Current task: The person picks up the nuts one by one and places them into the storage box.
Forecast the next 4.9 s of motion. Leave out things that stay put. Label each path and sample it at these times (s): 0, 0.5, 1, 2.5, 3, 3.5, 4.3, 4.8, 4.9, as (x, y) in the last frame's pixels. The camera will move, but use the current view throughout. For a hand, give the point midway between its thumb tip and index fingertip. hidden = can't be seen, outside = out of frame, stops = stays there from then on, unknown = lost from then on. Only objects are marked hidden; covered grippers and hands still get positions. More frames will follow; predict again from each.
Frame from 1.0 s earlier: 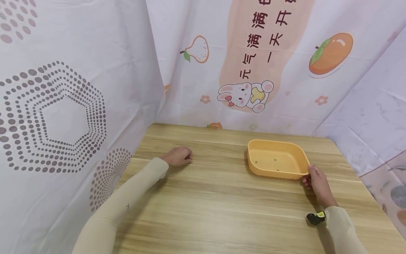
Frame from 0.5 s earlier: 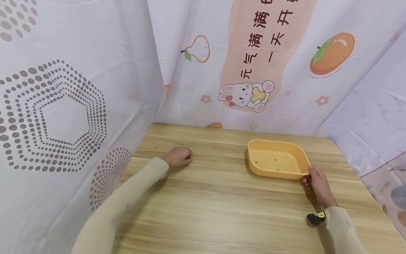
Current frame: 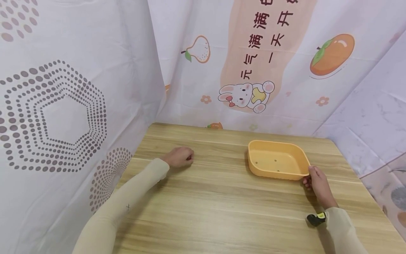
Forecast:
left hand: (190, 162) (191, 162) (193, 160) (209, 157) (215, 157) (221, 157) (235, 158) (244, 160) (245, 160)

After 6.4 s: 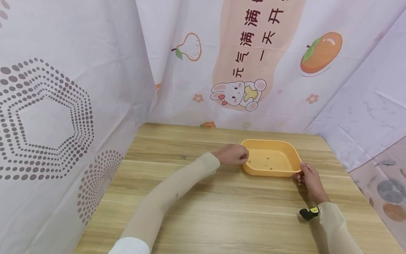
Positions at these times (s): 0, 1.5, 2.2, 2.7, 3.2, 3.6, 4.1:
left hand: (245, 161) (203, 160) (185, 160) (180, 161) stops

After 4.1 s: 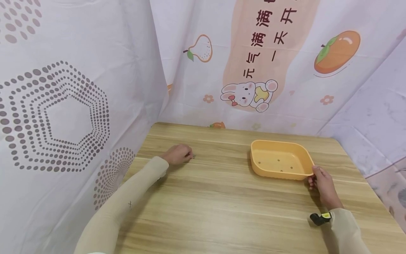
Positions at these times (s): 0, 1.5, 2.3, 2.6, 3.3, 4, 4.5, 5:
left hand: (189, 159) (188, 159) (191, 157) (193, 157) (199, 156) (207, 155) (213, 155) (217, 155)

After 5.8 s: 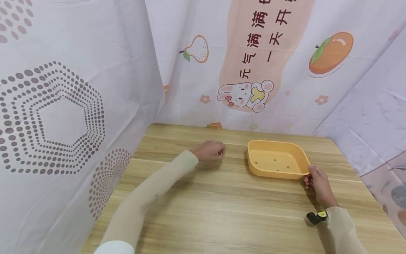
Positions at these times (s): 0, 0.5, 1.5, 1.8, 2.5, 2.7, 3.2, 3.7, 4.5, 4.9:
left hand: (221, 156) (225, 156) (236, 157) (240, 159) (246, 161) (247, 162) (248, 164) (251, 162) (246, 161) (236, 160)

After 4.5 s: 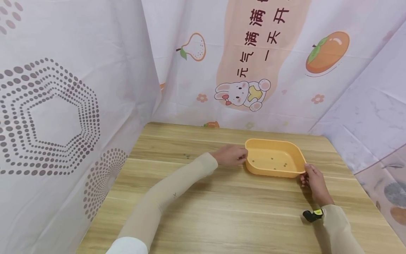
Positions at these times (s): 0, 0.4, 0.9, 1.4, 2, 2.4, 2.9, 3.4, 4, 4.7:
left hand: (244, 160) (233, 159) (219, 157) (203, 156) (192, 158) (187, 160) (183, 158) stops

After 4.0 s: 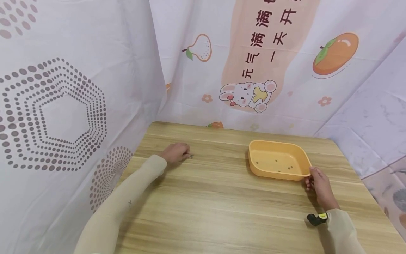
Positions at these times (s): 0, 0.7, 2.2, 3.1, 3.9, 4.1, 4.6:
left hand: (186, 157) (184, 156) (187, 154) (192, 154) (199, 154) (201, 154) (206, 154)

